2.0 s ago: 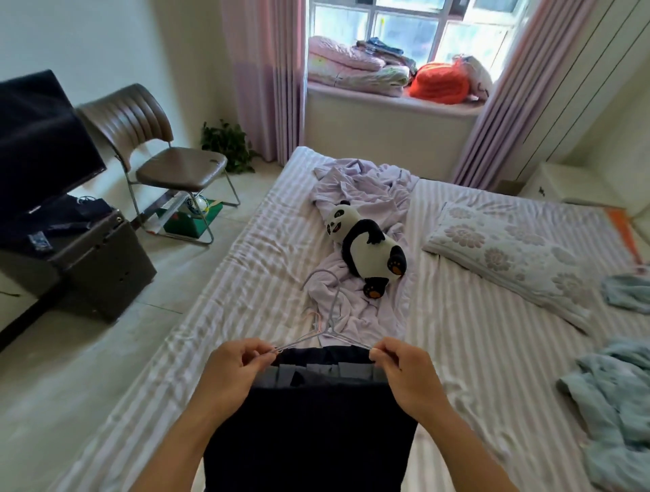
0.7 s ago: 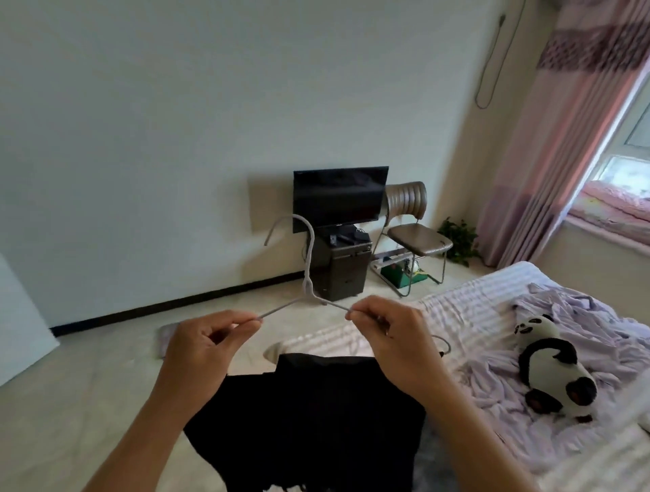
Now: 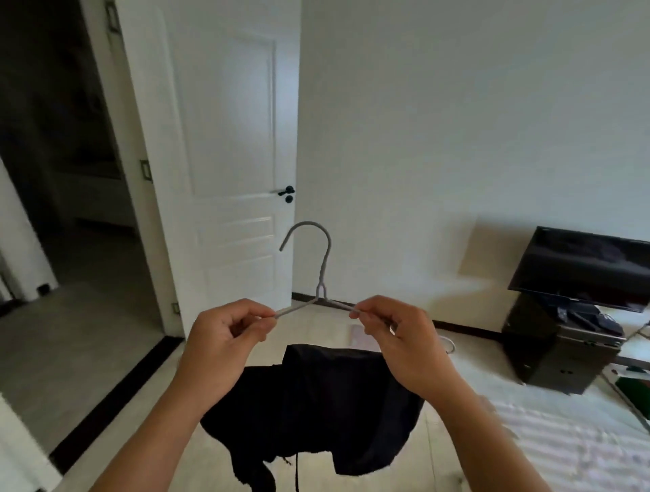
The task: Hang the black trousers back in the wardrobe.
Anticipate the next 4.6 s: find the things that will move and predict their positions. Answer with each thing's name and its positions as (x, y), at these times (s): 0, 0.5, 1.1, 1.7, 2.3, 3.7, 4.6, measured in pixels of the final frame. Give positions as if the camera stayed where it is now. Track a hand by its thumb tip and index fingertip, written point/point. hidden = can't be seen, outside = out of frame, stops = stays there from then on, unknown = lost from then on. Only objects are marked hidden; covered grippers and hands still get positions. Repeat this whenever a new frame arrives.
black trousers on a wire hanger: (317, 406) (81, 401) outside outside outside outside outside
left hand: (272, 321)/(281, 321) (8, 318)/(20, 312) outside outside outside unknown
right hand: (363, 313)/(348, 316) (130, 285)/(114, 294) outside outside outside outside unknown

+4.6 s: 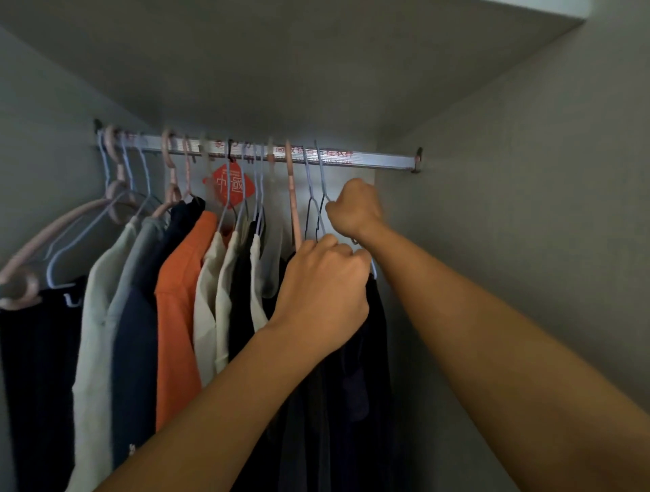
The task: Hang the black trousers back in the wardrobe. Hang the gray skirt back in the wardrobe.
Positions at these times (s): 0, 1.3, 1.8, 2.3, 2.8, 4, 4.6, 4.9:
black trousers on a wire hanger: (368, 380) (345, 436) (345, 436) hidden hidden hidden hidden hidden
left hand: (340, 289)/(349, 288) outside unknown
right hand: (335, 205)/(344, 210) outside unknown

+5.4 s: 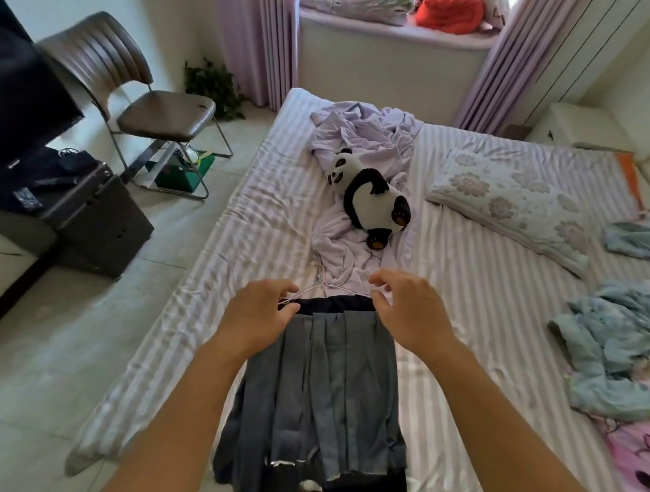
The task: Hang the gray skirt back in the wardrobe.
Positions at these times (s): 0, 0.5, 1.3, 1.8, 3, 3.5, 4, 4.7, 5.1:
gray pleated skirt on a pink hanger: (320, 391) (320, 391) (327, 367) (328, 361) outside hidden hidden hidden hidden
left hand: (298, 303)/(298, 285) (301, 283)/(300, 273) (295, 305)/(289, 294) (294, 293)/(299, 292) outside unknown
right hand: (372, 288)/(366, 282) (369, 274)/(364, 268) (360, 297)/(365, 296) (369, 290)/(367, 295) (415, 464)/(406, 481) unknown

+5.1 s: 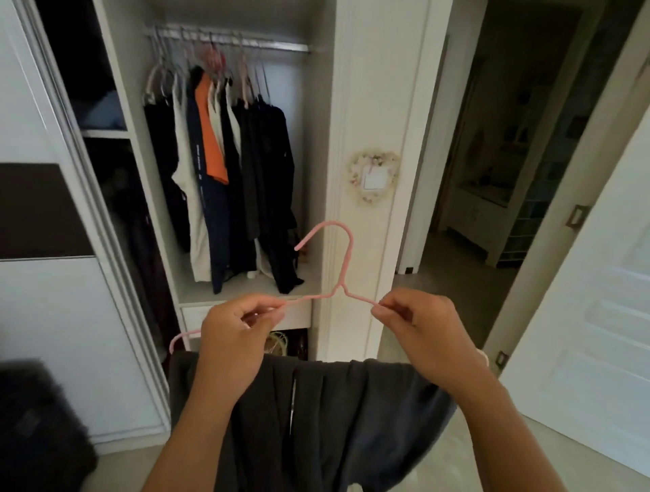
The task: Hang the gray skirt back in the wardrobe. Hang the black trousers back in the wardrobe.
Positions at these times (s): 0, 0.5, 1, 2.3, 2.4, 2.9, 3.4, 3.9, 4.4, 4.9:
gray pleated skirt on a pink hanger: (320, 426) (276, 307) (277, 249) (276, 165) (278, 165) (283, 143) (285, 137) (284, 149) (265, 152) (265, 152)
left hand: (281, 308)/(289, 302) (243, 232)/(248, 225) (251, 189)/(256, 186) (278, 121)/(279, 111) (276, 121)/(277, 112) (268, 93)/(266, 95) (269, 89)/(266, 92) (269, 87)/(269, 93) (267, 110)/(259, 118) (305, 170)/(306, 168)
right hand: (372, 309)/(375, 317) (301, 227)/(304, 236) (289, 192)/(294, 201) (287, 98)/(284, 104) (288, 94)/(287, 100) (279, 62)/(280, 67) (273, 60)/(272, 61) (270, 68)/(274, 77) (284, 103)/(285, 112) (302, 170)/(312, 167)

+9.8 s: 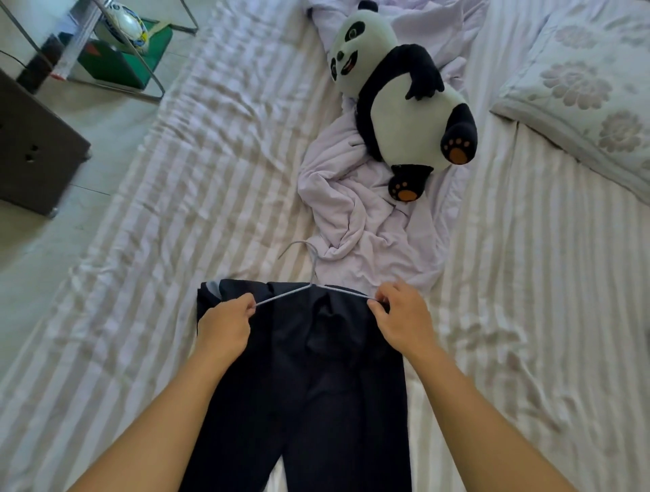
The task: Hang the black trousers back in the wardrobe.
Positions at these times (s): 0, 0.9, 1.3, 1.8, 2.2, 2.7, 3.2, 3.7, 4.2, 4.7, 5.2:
black drawstring trousers on a wire hanger: (305, 385) (300, 414) outside outside hidden hidden hidden hidden hidden hidden hidden
left hand: (243, 303)/(247, 315) (216, 355)/(219, 373) (127, 478)/outside unknown
right hand: (370, 299)/(379, 306) (381, 358)/(396, 383) (410, 454)/outside unknown

